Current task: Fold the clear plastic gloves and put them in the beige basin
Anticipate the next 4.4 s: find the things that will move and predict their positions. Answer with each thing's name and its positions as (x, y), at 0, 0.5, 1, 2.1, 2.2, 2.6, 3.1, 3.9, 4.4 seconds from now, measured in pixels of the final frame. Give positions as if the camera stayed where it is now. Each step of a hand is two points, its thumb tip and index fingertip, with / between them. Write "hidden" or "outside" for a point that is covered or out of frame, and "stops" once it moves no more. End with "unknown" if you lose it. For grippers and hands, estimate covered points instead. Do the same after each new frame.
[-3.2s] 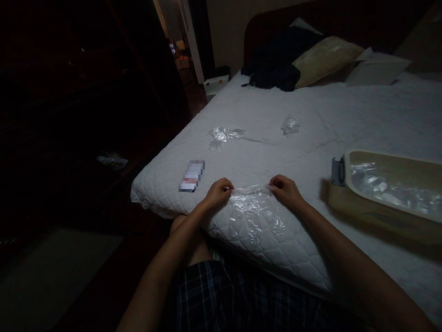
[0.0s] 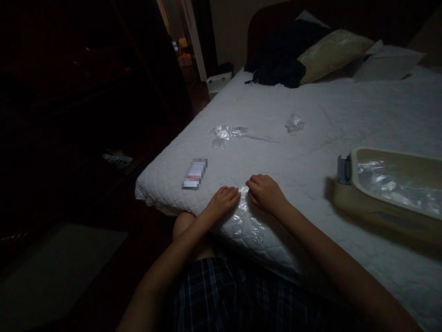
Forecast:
clear plastic glove: (249, 214) (251, 213) (258, 212) (261, 213) (262, 212) stops
left hand: (235, 202)/(241, 197) (232, 206)/(242, 199) (231, 203)/(242, 198) (242, 200)/(237, 200) (244, 200)/(239, 198) (245, 196)/(242, 197) (243, 204)/(242, 199) (238, 204)/(244, 204) (236, 209)/(247, 205)
right hand: (250, 191)/(247, 188) (262, 212)/(255, 192) (275, 206)/(268, 191) (282, 202)/(287, 204) (281, 202)/(286, 203) (280, 203)/(283, 200) (280, 202)/(280, 199) (292, 210)/(282, 206) (281, 203)/(271, 192)

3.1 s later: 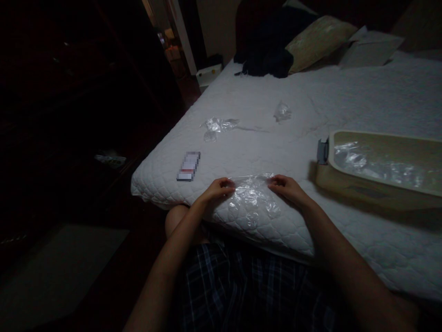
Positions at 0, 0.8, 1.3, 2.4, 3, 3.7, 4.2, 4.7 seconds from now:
right hand: (268, 186)/(269, 183) (279, 192)/(270, 189) (268, 186)/(259, 177) (269, 196)/(261, 186) (273, 188)/(272, 184) (272, 186)/(274, 187) (271, 189)/(272, 185) (269, 191)/(271, 182)

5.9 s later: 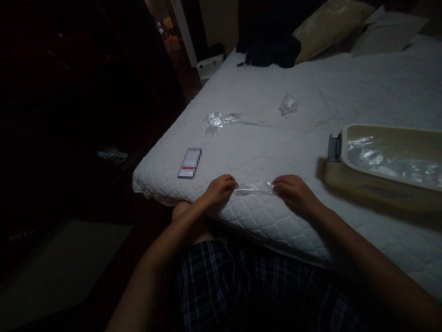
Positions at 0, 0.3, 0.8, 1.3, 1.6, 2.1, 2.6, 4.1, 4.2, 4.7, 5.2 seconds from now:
clear plastic glove: (254, 189) (255, 188) (253, 187) (259, 187) (254, 187) (253, 182) (250, 179) (255, 178) (255, 180) (255, 176) (255, 173)
left hand: (232, 188)/(238, 188) (233, 197)/(238, 191) (245, 193)/(243, 192) (240, 188)/(240, 190) (232, 188)/(235, 186) (245, 212)/(249, 211) (233, 195)/(237, 191) (248, 179)/(252, 177) (247, 181)/(252, 180) (253, 183)/(249, 187) (256, 177)/(250, 185)
right hand: (281, 192)/(275, 192) (286, 195)/(275, 193) (260, 185)/(258, 189) (284, 185)/(280, 186) (274, 197)/(272, 192) (266, 178)/(262, 176) (265, 188)/(259, 182) (264, 180)/(259, 177) (264, 182)/(259, 180) (263, 186)/(260, 189) (263, 182)/(264, 175)

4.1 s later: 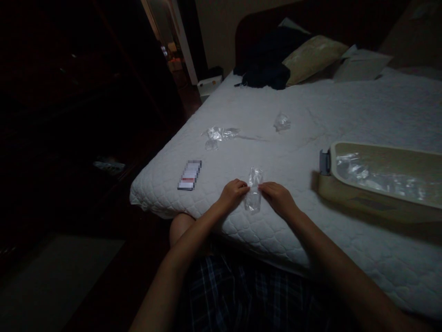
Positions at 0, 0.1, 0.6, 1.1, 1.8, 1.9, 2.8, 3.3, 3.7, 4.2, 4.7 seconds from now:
clear plastic glove: (253, 190) (254, 192) (253, 188) (254, 186) (255, 186) (255, 186) (256, 186) (257, 188) (255, 189) (256, 187) (275, 182)
left hand: (247, 191)/(251, 189) (246, 193)/(250, 192) (252, 195)/(248, 199) (254, 189)/(249, 197) (256, 188)/(249, 195) (255, 188)/(249, 195) (251, 198)/(257, 192) (251, 196)/(256, 192) (249, 193)/(252, 190) (240, 184)/(241, 181) (238, 184)/(239, 183)
right hand: (262, 192)/(257, 189) (262, 195)/(257, 192) (261, 199)/(259, 201) (261, 194)/(262, 187) (261, 190)/(258, 188) (261, 190)/(259, 188) (262, 190)/(257, 187) (268, 192)/(261, 183) (259, 200)/(257, 186) (265, 189)/(262, 189) (281, 180)/(281, 184)

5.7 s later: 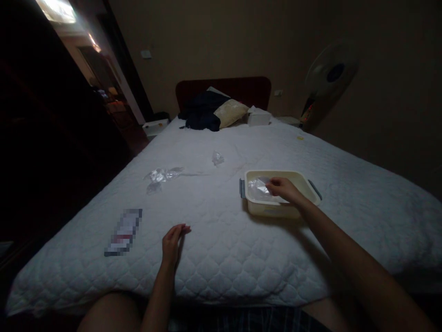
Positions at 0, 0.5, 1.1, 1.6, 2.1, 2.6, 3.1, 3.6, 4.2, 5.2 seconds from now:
clear plastic glove: (260, 188) (256, 188) (252, 192) (252, 193) (254, 192) hidden hidden hidden hidden hidden
clear plastic glove: (154, 188) (154, 188) (154, 188) (154, 188) (154, 188) (154, 188) (154, 188) (154, 188) (157, 193) (194, 214)
left hand: (181, 227)/(184, 226) (183, 226)/(185, 226) (183, 226)/(186, 227) (183, 227)/(186, 227) (183, 226)/(186, 226) (185, 226)/(189, 228) (180, 230)/(180, 223) (168, 206)/(166, 202) (162, 201)/(163, 198) (189, 218)/(188, 218)
right hand: (266, 185)/(269, 189) (258, 192)/(262, 184) (255, 197)/(250, 190) (248, 185)/(246, 182) (252, 183)/(247, 180) (212, 220)/(212, 209) (213, 220)/(213, 210) (212, 221)/(213, 210) (213, 220)/(213, 210) (207, 210)/(208, 210)

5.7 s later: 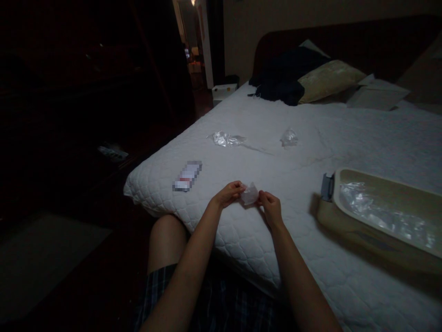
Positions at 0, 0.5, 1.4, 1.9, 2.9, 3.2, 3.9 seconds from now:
clear plastic glove: (249, 195) (256, 190) (250, 199) (260, 188) (255, 191) (254, 190) (247, 186)
left hand: (245, 189)/(242, 189) (243, 185)/(240, 186) (236, 176)/(241, 182) (240, 180)/(245, 182) (242, 183)/(242, 183) (240, 181)/(241, 182) (234, 177)/(236, 180)
right hand: (259, 191)/(257, 200) (274, 191)/(272, 194) (265, 192)/(264, 189) (266, 194)/(266, 192) (266, 197)/(268, 195) (270, 197)/(271, 191) (269, 194)/(270, 190)

